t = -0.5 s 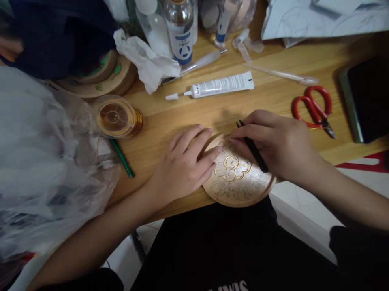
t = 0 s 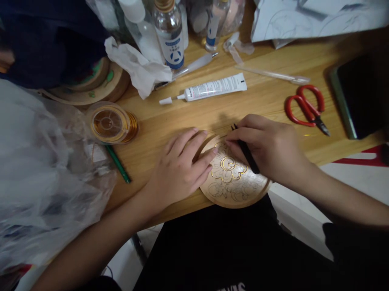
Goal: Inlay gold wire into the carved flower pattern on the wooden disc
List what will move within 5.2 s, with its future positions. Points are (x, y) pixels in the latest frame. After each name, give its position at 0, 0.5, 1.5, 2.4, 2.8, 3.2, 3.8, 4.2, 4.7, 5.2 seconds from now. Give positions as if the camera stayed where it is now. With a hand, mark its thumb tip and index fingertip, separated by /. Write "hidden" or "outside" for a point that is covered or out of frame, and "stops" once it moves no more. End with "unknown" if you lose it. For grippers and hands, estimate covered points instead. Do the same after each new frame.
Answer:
black tweezers: (246, 150) (244, 152) (242, 152) (239, 155) (240, 155) (239, 155) (244, 155) (249, 161) (248, 163) (245, 164)
gold wire strand: (287, 135) (294, 138) (285, 139) (227, 137) (229, 137) (229, 137) (231, 136) hidden hidden hidden
right hand: (234, 141)/(232, 148) (232, 142)/(230, 145) (230, 140)/(228, 142) (229, 143)/(228, 145) (230, 145)/(229, 149) (226, 145)/(227, 148) (230, 145)/(228, 149) (241, 152)/(227, 140) (241, 156)/(226, 145) (239, 156)/(225, 146)

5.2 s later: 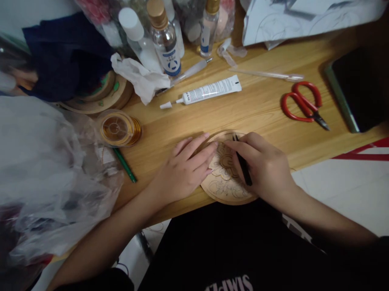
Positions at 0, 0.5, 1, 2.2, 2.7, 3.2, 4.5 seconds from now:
round wooden disc with flower pattern: (233, 168) (231, 168) (231, 168) (240, 168) (243, 163) (246, 167) (234, 158)
black tweezers: (243, 161) (240, 160) (238, 161) (296, 164) (279, 198) (275, 194) (238, 164)
gold wire strand: hidden hidden hidden (269, 153) (274, 148) (274, 148) (244, 141)
left hand: (211, 167)/(215, 154) (210, 166)/(216, 155) (211, 165)/(215, 155) (213, 170)/(215, 150) (239, 183)/(214, 159) (212, 174)/(208, 154) (211, 174)/(209, 153)
right hand: (236, 154)/(222, 145) (233, 154)/(222, 146) (234, 154)/(222, 146) (274, 151)/(272, 139) (261, 184)/(255, 178) (257, 181)/(252, 176) (224, 162)/(215, 153)

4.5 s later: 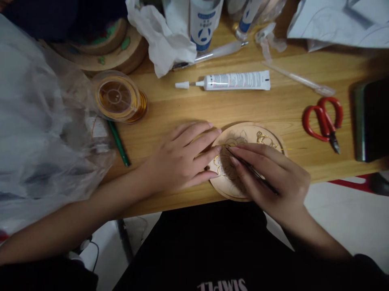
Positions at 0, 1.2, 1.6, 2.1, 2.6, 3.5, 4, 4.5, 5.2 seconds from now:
round wooden disc with flower pattern: (246, 162) (244, 160) (244, 159) (244, 159) (247, 162) (247, 162) (248, 162) (247, 163) (258, 170)
black tweezers: (253, 171) (254, 166) (252, 166) (249, 170) (253, 173) (254, 172) (254, 172) (255, 174) (334, 179)
gold wire strand: (267, 146) hidden hidden hidden (271, 158) (274, 159) (275, 159) (274, 162) (290, 173)
left hand: (216, 174)/(218, 151) (216, 170)/(218, 150) (216, 171)/(217, 150) (217, 171)/(217, 149) (215, 167)/(218, 150) (213, 169)/(220, 144) (214, 167)/(220, 146) (216, 173)/(221, 146) (228, 197)/(222, 158)
right hand: (235, 164)/(229, 153) (232, 158)/(226, 151) (232, 157)/(226, 151) (230, 160)/(225, 153) (234, 162)/(230, 154) (235, 161)/(230, 155) (235, 160)/(230, 156) (236, 163)/(232, 156) (309, 162)/(310, 157)

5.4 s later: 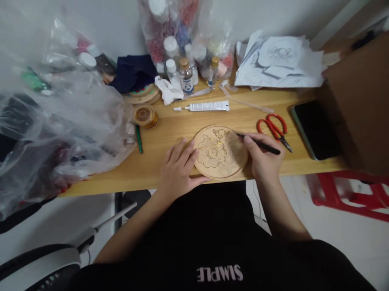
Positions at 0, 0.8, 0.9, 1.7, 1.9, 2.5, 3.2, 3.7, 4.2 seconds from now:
round wooden disc with flower pattern: (220, 152) (213, 145) (212, 144) (211, 144) (211, 144) (211, 145) (212, 147) (215, 151) (207, 161)
black tweezers: (260, 144) (210, 158) (209, 157) (208, 157) (208, 157) (208, 154) (209, 143) (247, 134) (237, 151)
gold wire strand: (220, 144) hidden hidden hidden hidden (198, 118) (173, 125) (181, 126) (202, 115)
left hand: (209, 176)/(200, 152) (209, 169)/(196, 151) (208, 168)/(196, 151) (206, 167)/(196, 151) (206, 167)/(196, 151) (209, 168)/(196, 152) (212, 172)/(196, 151) (208, 176)/(196, 151) (187, 171)/(195, 147)
right hand: (245, 136)/(246, 135) (201, 155)/(198, 150) (201, 155)/(197, 150) (200, 155)/(196, 150) (201, 156)/(195, 150) (199, 154)/(195, 154) (200, 148)/(195, 148) (232, 130)/(234, 128) (224, 156)/(217, 147)

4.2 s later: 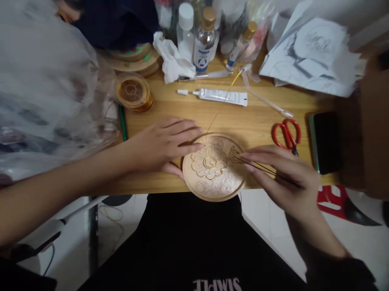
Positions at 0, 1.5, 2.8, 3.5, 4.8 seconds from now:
round wooden disc with flower pattern: (215, 167) (207, 161) (209, 162) (205, 159) (206, 158)
black tweezers: (266, 170) (220, 140) (221, 133) (221, 128) (223, 134)
gold wire strand: (220, 109) (209, 118) (210, 113) (208, 113) (213, 114)
left hand: (188, 177)/(200, 147) (193, 156)/(202, 146) (197, 156)/(201, 145) (191, 156)/(201, 145) (191, 166)/(201, 143)
right hand: (243, 169)/(240, 159) (215, 146)/(200, 151) (214, 142)/(203, 147) (217, 138)/(204, 142) (216, 144)/(205, 144)

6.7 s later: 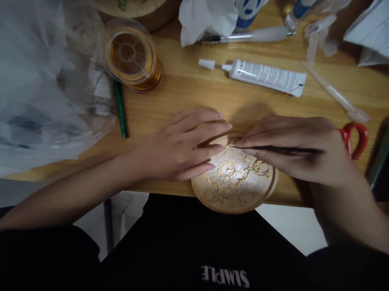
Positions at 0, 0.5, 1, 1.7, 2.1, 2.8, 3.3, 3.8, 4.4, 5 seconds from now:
black tweezers: (277, 149) (270, 152) (272, 160) (253, 178) (246, 182) (241, 185) (246, 183) (234, 187) (267, 174) (269, 156)
gold wire strand: (270, 108) (265, 114) (271, 120) (272, 124) (266, 122) (244, 112) (245, 110) (235, 103) (232, 102) (233, 98)
left hand: (211, 167)/(221, 151) (212, 164)/(220, 149) (214, 161)/(219, 149) (213, 158)/(216, 150) (212, 158)/(215, 151) (212, 158)/(215, 151) (214, 158)/(217, 149) (212, 157)/(216, 151) stops
right hand: (250, 156)/(240, 153) (246, 157)/(232, 153) (243, 161)/(233, 153) (232, 165)/(231, 156) (229, 168)/(223, 159) (228, 170)/(217, 160) (228, 169)/(223, 160) (226, 171)/(211, 160) (244, 171)/(228, 164) (249, 161)/(224, 158)

